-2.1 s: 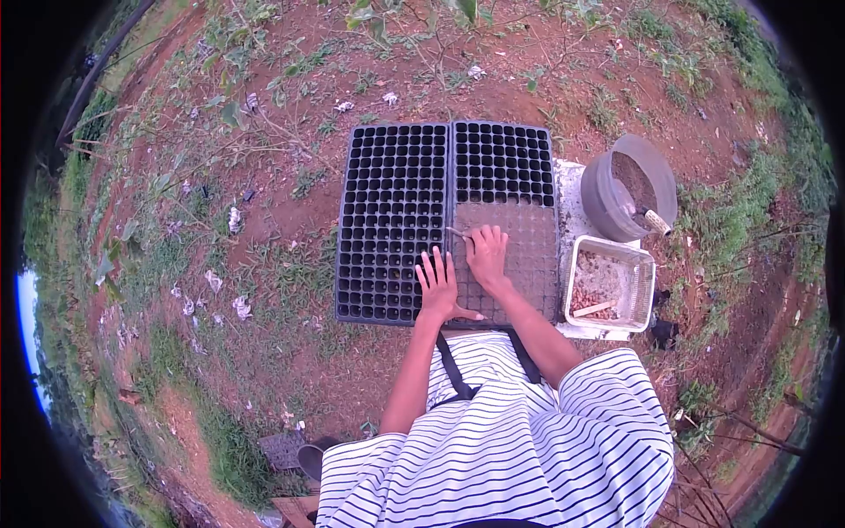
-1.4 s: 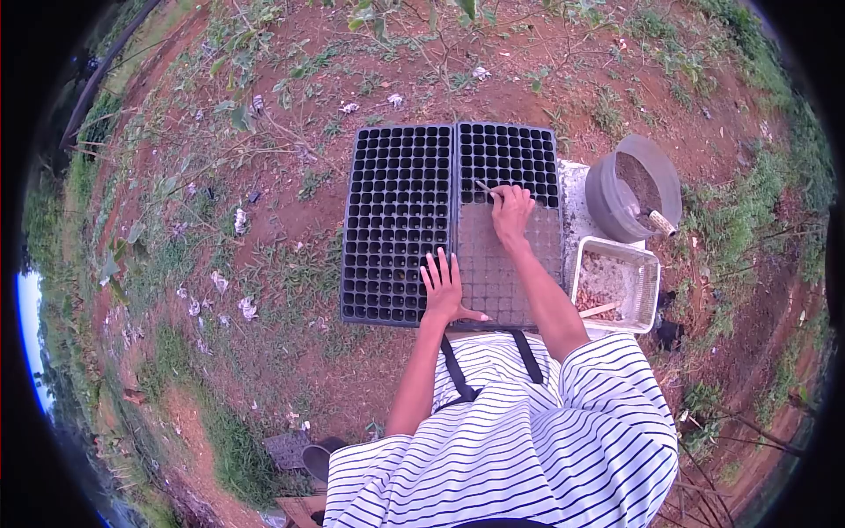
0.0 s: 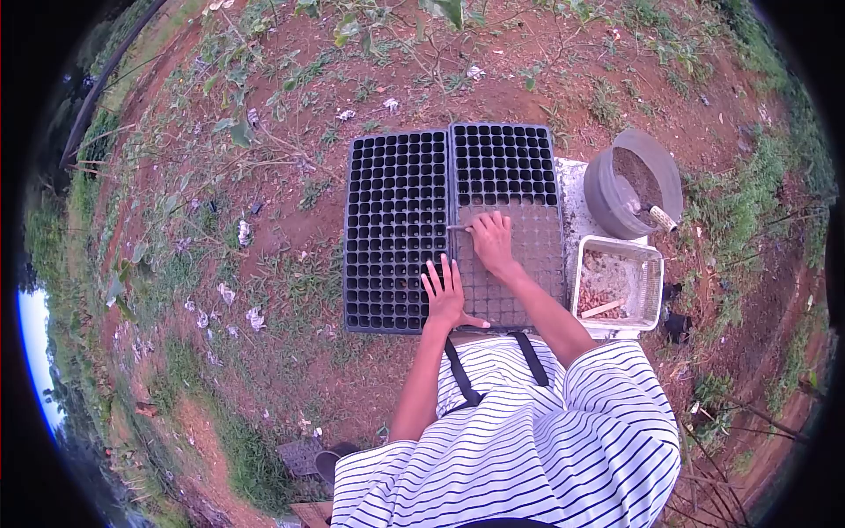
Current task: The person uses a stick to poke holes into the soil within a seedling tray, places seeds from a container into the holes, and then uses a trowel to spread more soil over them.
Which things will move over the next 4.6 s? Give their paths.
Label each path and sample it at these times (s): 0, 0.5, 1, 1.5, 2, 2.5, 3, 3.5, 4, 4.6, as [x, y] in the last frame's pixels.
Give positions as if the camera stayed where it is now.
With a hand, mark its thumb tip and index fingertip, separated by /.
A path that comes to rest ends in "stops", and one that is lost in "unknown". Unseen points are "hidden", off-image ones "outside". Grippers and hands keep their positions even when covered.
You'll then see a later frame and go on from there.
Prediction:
thin gray-brown stick: [463, 228] [488, 194] [494, 192] [475, 206] [482, 200] [472, 202] [472, 203] [472, 203] [474, 204] [479, 194]
right hand: [472, 226]/[473, 222] [496, 200]/[496, 199] [503, 194]/[504, 193] [482, 211]/[483, 208] [480, 203]/[482, 198] [469, 210]/[474, 210] [470, 210]/[473, 208] [468, 211]/[473, 209] [469, 211]/[474, 209] [488, 199]/[488, 194]

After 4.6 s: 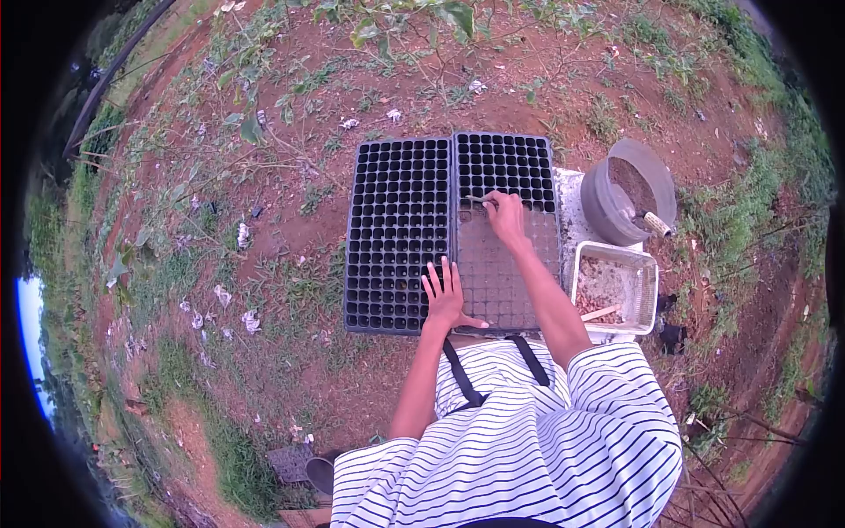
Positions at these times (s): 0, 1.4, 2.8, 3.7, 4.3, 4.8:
thin gray-brown stick: [479, 201] [478, 211] [493, 242] [488, 272] stops
right hand: [488, 204]/[489, 199] [482, 215]/[483, 214] [501, 248]/[503, 247] [594, 286]/[595, 277] [585, 276]/[589, 274] [563, 263]/[567, 256]

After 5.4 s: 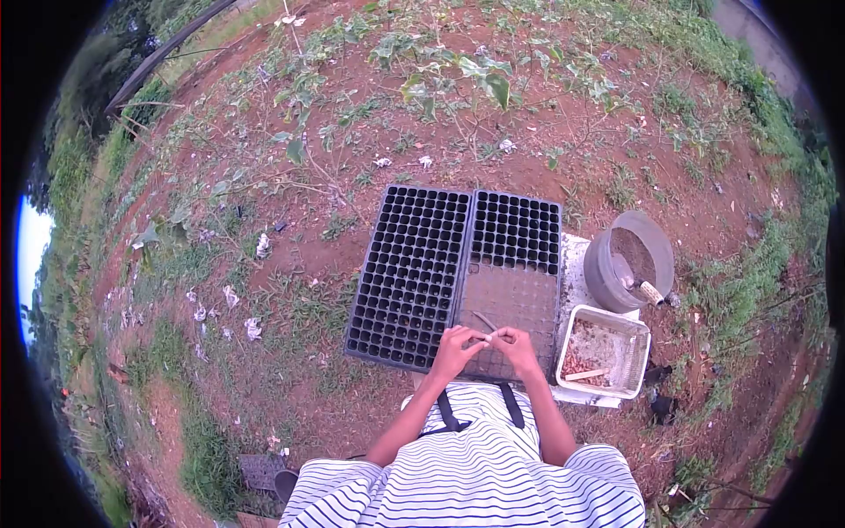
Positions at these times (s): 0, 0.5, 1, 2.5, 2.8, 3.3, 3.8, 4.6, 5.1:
metal trowel with pale handle: [638, 282] [638, 282] [638, 282] [630, 281] [644, 280] [638, 269] [635, 281] [649, 277] [656, 287]
small pale seed: [488, 338] [489, 338] [487, 336] [466, 328] stops
left hand: [485, 346]/[484, 338] [487, 340]/[483, 337] [485, 336]/[481, 338] [465, 333]/[463, 326] stops
right hand: [489, 338]/[489, 338] [492, 340]/[490, 335] [490, 341]/[489, 335] [636, 279]/[640, 276] [657, 276]/[657, 279] [643, 267]/[643, 269] [632, 285]/[640, 282] [647, 285]/[656, 279] [655, 295]/[666, 291]

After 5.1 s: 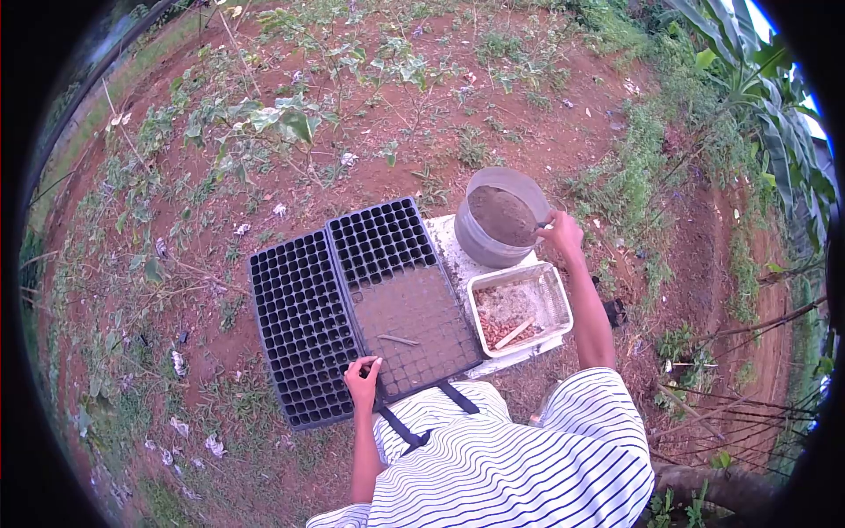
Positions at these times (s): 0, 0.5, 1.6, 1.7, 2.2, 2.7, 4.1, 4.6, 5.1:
metal trowel with pale handle: [536, 227] [537, 218] [418, 303] [417, 303] [420, 297] [437, 292] [530, 222] [515, 224] [515, 224]
small pale seed: [380, 358] [381, 359] [380, 360] [380, 360] [381, 359] [380, 360] [381, 359] [392, 357] [400, 369]
left hand: [379, 362]/[375, 360] [379, 362]/[375, 360] [380, 362]/[374, 360] [380, 362]/[374, 359] [380, 363]/[375, 359] [380, 363]/[375, 359] [380, 362]/[375, 358] [391, 359]/[389, 356] [400, 369]/[404, 374]
right hand: [539, 234]/[549, 225] [542, 226]/[552, 216] [428, 308]/[428, 292] [427, 309]/[427, 293] [429, 302]/[425, 287] [448, 293]/[444, 277] [534, 230]/[539, 218] [407, 364]/[401, 350] [407, 377]/[407, 369]

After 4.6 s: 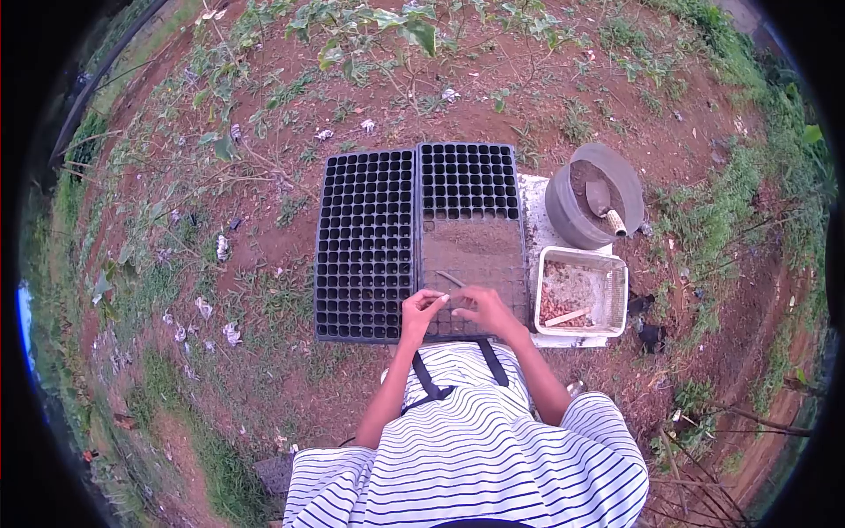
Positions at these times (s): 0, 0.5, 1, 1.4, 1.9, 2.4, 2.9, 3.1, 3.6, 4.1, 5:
small pale seed: [445, 297] [449, 312] [434, 313] [437, 306] [440, 283] [473, 291] [459, 247] [436, 225] hidden hidden hidden
left hand: [443, 299]/[443, 295] [449, 311]/[450, 318] [433, 313]/[435, 312] [436, 305]/[438, 307] [438, 282]/[442, 289] [432, 269]/[411, 241] [434, 277]/[413, 245] [438, 283]/[415, 246] [439, 283]/[414, 246] unknown
right hand: [459, 309]/[458, 293] [453, 322]/[456, 314] [441, 316]/[442, 311] [441, 312]/[444, 307] [442, 289]/[447, 287] [473, 291]/[478, 290] [462, 250]/[462, 244] [440, 230]/[439, 225] [432, 220]/[429, 213] [436, 219]/[425, 206] [433, 225]/[429, 219]

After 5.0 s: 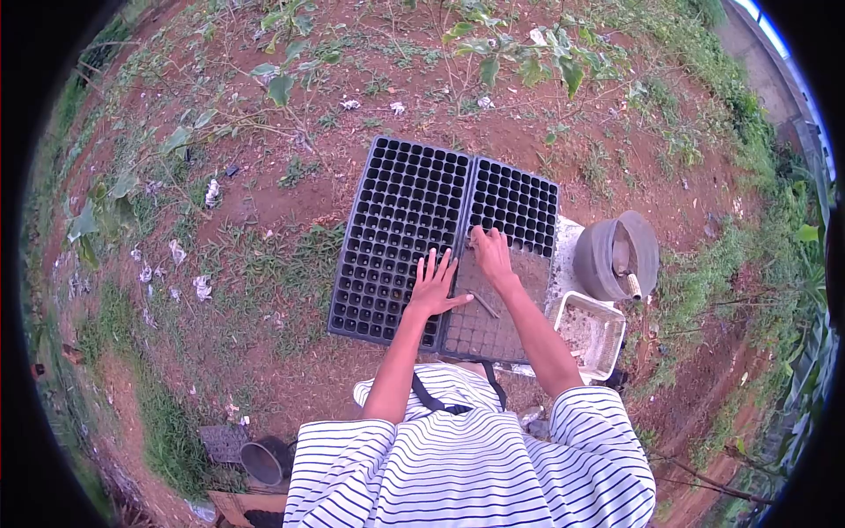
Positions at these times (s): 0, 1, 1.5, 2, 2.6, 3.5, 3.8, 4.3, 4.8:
thin gray-brown stick: [486, 305] [500, 265] [490, 250] [482, 251] [479, 256] [475, 245] [482, 236] [472, 246] [467, 259]
right hand: [477, 242]/[475, 236] [494, 264]/[498, 264] [487, 263]/[494, 257] [478, 259]/[483, 253] [484, 264]/[486, 259] [480, 248]/[481, 246] [487, 241]/[487, 238] [486, 243]/[483, 241] [471, 265]/[474, 261]

